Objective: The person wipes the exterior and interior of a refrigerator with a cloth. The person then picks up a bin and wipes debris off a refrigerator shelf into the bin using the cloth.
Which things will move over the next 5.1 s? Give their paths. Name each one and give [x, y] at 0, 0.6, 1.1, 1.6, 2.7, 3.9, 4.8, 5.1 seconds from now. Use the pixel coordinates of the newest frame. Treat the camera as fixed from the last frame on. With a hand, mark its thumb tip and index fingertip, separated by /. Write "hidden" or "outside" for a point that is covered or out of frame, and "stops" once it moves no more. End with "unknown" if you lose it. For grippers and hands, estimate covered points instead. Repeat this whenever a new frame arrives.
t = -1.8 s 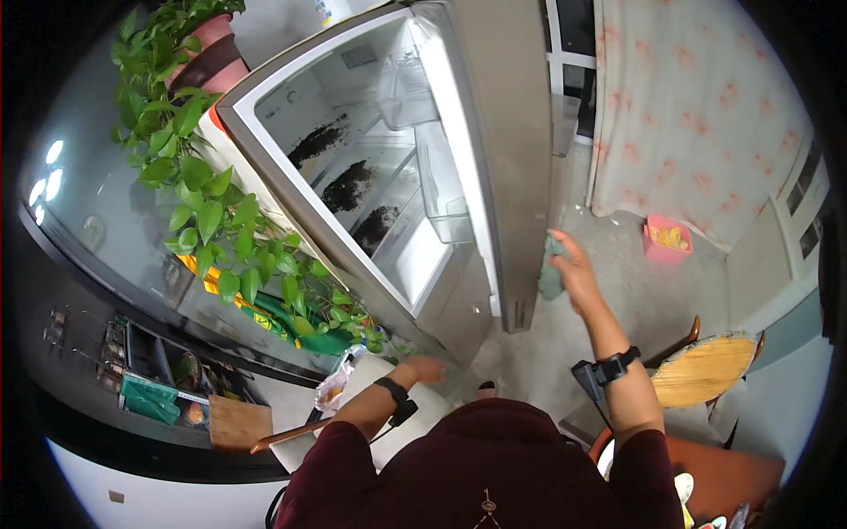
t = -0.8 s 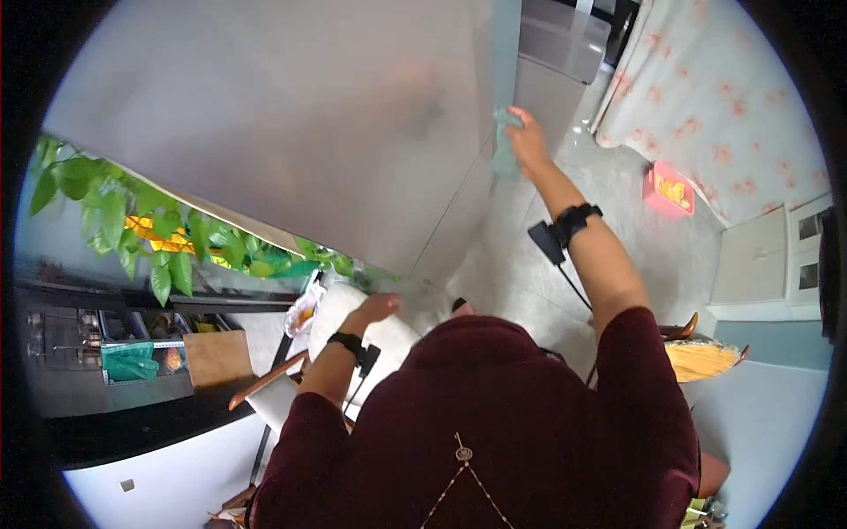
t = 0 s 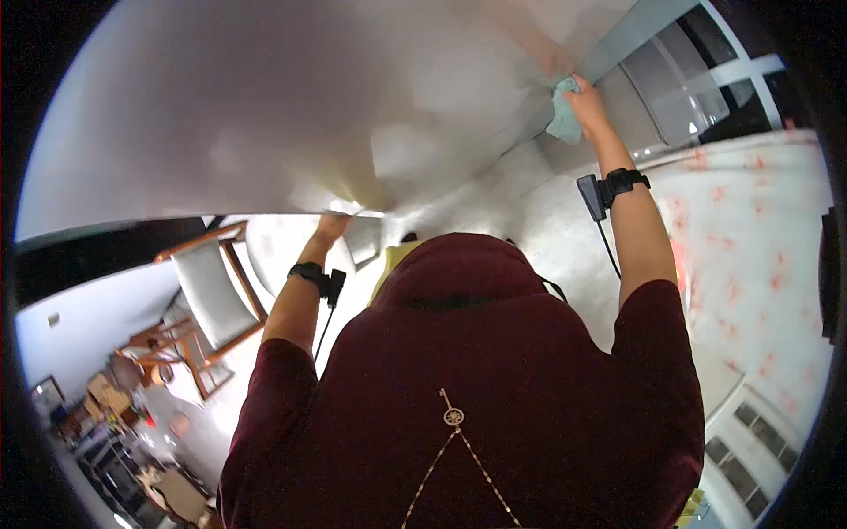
green cleaning cloth: [564, 114] [455, 143] [441, 162] [446, 175] [442, 183] stops
left hand: [355, 214]/[355, 207] [308, 231]/[296, 229] [256, 255]/[253, 246] [223, 256]/[212, 255] [204, 279]/[204, 252] [190, 251]/[197, 234] [210, 246]/[210, 237] [209, 271]/[210, 260]
right hand: [566, 94]/[570, 73] [432, 138]/[434, 124] [413, 163]/[430, 148] [423, 172]/[424, 165] [424, 178]/[426, 165] [425, 180]/[423, 169] stops

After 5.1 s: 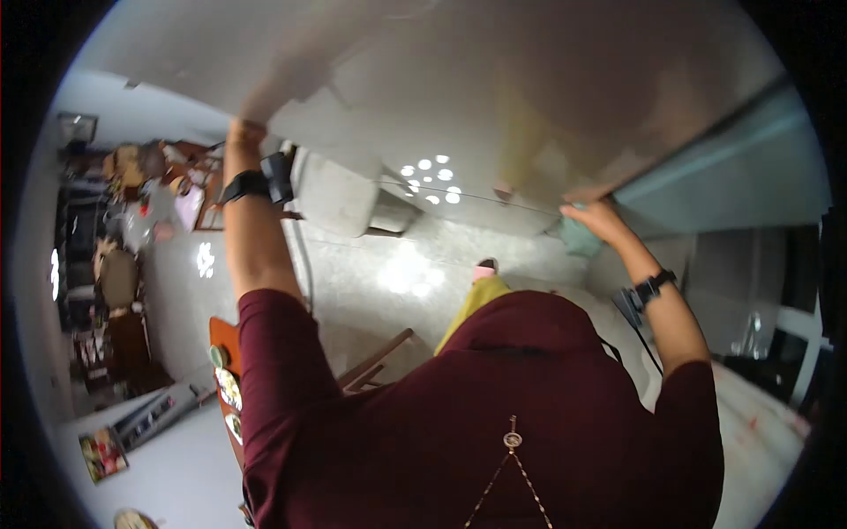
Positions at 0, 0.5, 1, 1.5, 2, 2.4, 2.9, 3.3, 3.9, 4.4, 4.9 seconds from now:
green cleaning cloth: [578, 235] [577, 239] [576, 233] [576, 239] [575, 233] [565, 238] [558, 245] [545, 272] [548, 311] [565, 333] [627, 384]
silver refrigerator door: [450, 86] [450, 86] [450, 86] [450, 86] [403, 10] [388, 63] [377, 206] [413, 172] [476, 155] [523, 185] [665, 228]
left hand: [247, 120]/[259, 111] [224, 133]/[240, 123] [187, 137]/[207, 117] unknown
right hand: [565, 212]/[568, 199] [560, 213]/[571, 210] [560, 211]/[563, 201] [561, 215]/[568, 202] [561, 212]/[566, 202] [554, 215]/[568, 197] [553, 217]/[571, 188] [542, 242]/[556, 211] [541, 286]/[543, 254] [556, 314]/[553, 279] [585, 342]/[591, 309]

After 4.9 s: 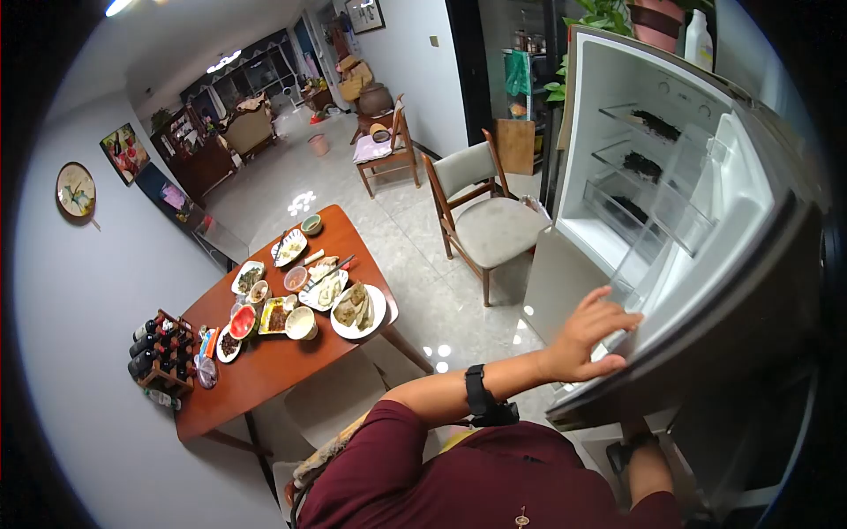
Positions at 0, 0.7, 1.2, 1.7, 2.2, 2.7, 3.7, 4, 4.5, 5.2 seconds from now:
green cleaning cloth: [618, 456] [580, 451] [557, 480] [539, 443] [549, 416] [558, 388] [573, 287] [603, 245] [620, 255] [632, 262]
silver refrigerator door: [695, 271] [724, 299] [727, 294] [696, 304] [687, 325] [699, 301] [718, 297] stops
left hand: [624, 365]/[638, 318] [614, 416]/[645, 394] [612, 390]/[650, 361] [606, 386]/[641, 360] [618, 396]/[648, 373] [628, 383]/[654, 355] [566, 237]/[568, 236] [555, 227]/[556, 229] [560, 203]/[561, 208] [616, 162]/[618, 168]
right hand: [610, 391]/[623, 374] [600, 425]/[617, 417] [561, 462]/[576, 455] [534, 431]/[545, 418] [559, 387]/[567, 374] [565, 366]/[573, 351] [578, 276]/[592, 266] [604, 237]/[623, 230] [608, 257]/[616, 246] [622, 272]/[627, 257]

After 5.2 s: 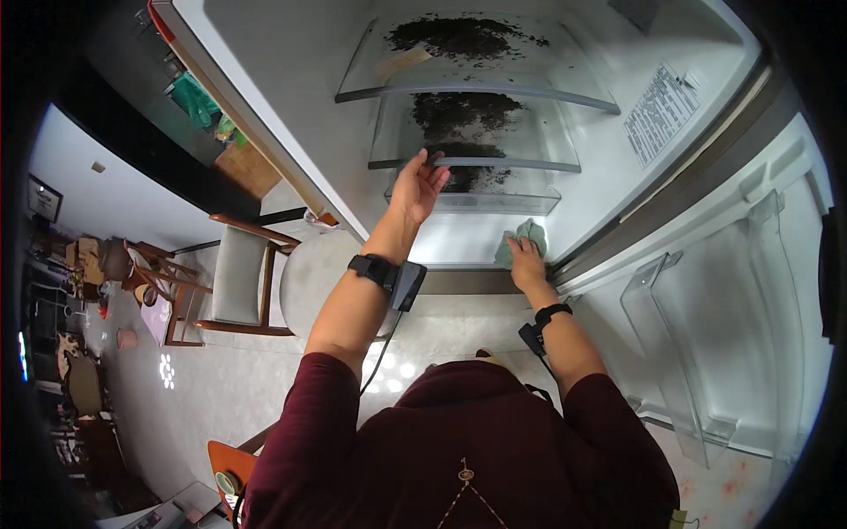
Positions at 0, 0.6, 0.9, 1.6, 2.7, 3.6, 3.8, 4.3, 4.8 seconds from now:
green cleaning cloth: [521, 242] [521, 234] [520, 232] [521, 234] [518, 243] [493, 236] [487, 239] stops
glass shelf with dark debris: [472, 126] [478, 132] [475, 139] [480, 157] [480, 175] [472, 150] [469, 150] [463, 149] [469, 137]
left hand: [424, 152]/[430, 155] [436, 162]/[420, 145] [436, 172]/[422, 150] [440, 199]/[426, 167] [440, 222]/[422, 187] [438, 185]/[424, 160] [438, 180]/[427, 162] [447, 188]/[453, 179] [446, 175]/[453, 169]
right hand: [519, 264]/[510, 239] [521, 249]/[506, 229] [520, 245]/[506, 226] [519, 244]/[504, 226] [518, 253]/[503, 236] [490, 249]/[477, 235] [493, 249]/[478, 235] [494, 239]/[477, 223] [490, 252]/[472, 238]

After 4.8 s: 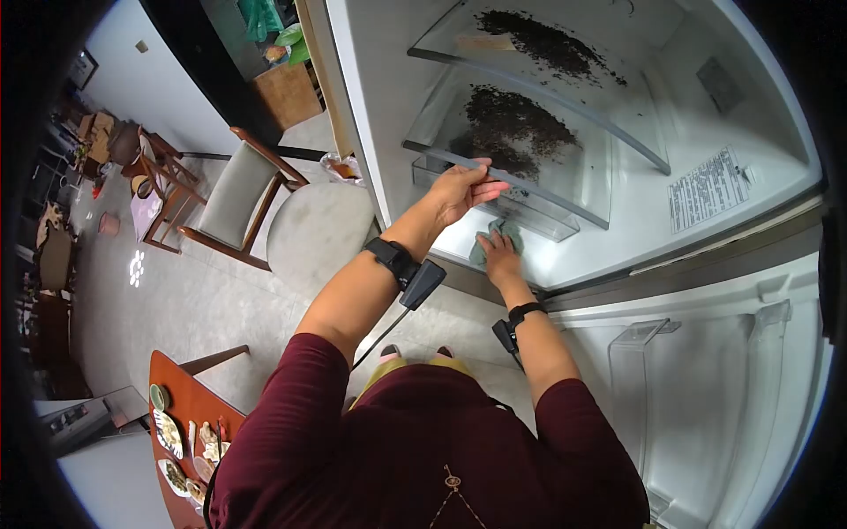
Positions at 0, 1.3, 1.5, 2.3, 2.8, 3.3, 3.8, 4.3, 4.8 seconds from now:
green cleaning cloth: [494, 242] [469, 231] [519, 244] [420, 230] [369, 311] [285, 284] [204, 283] [158, 259] [156, 225]
left hand: [483, 165]/[491, 162] [372, 256]/[376, 255] [370, 257]/[374, 257] [325, 305]/[332, 303] [277, 317]/[283, 315] [224, 343]/[230, 340] [180, 338]/[184, 336] [149, 305]/[153, 306] [123, 287]/[127, 288]
right hand: [493, 256]/[480, 236] [470, 236]/[461, 221] [516, 248]/[517, 233] [422, 241]/[408, 230] [370, 300]/[358, 298] [284, 278]/[278, 274] [202, 278]/[199, 280] [157, 254]/[156, 256] [156, 222]/[156, 222]

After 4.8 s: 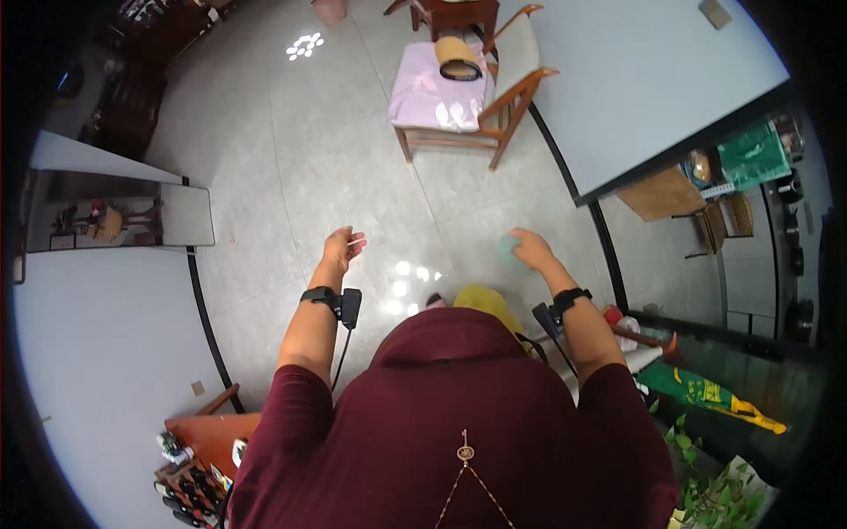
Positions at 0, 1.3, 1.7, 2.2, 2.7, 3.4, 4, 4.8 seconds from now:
green cleaning cloth: [510, 247] [350, 54] [332, 23] [315, 6] outside [328, 10] [318, 16] [292, 13]
pink waste bin: [328, 9] [328, 9] [328, 9] [328, 9] [328, 9] [328, 9] [338, 7] outside
left hand: [350, 229]/[353, 228] [234, 81]/[237, 85] [242, 46]/[245, 51] [245, 22]/[246, 27] outside [309, 8]/[306, 10] [324, 6]/[324, 8] outside
right hand: [516, 250]/[510, 236] [350, 48]/[350, 48] [332, 20]/[333, 21] [314, 5]/[316, 6] outside [328, 9]/[332, 9] [318, 15]/[323, 16] [291, 12]/[296, 12]

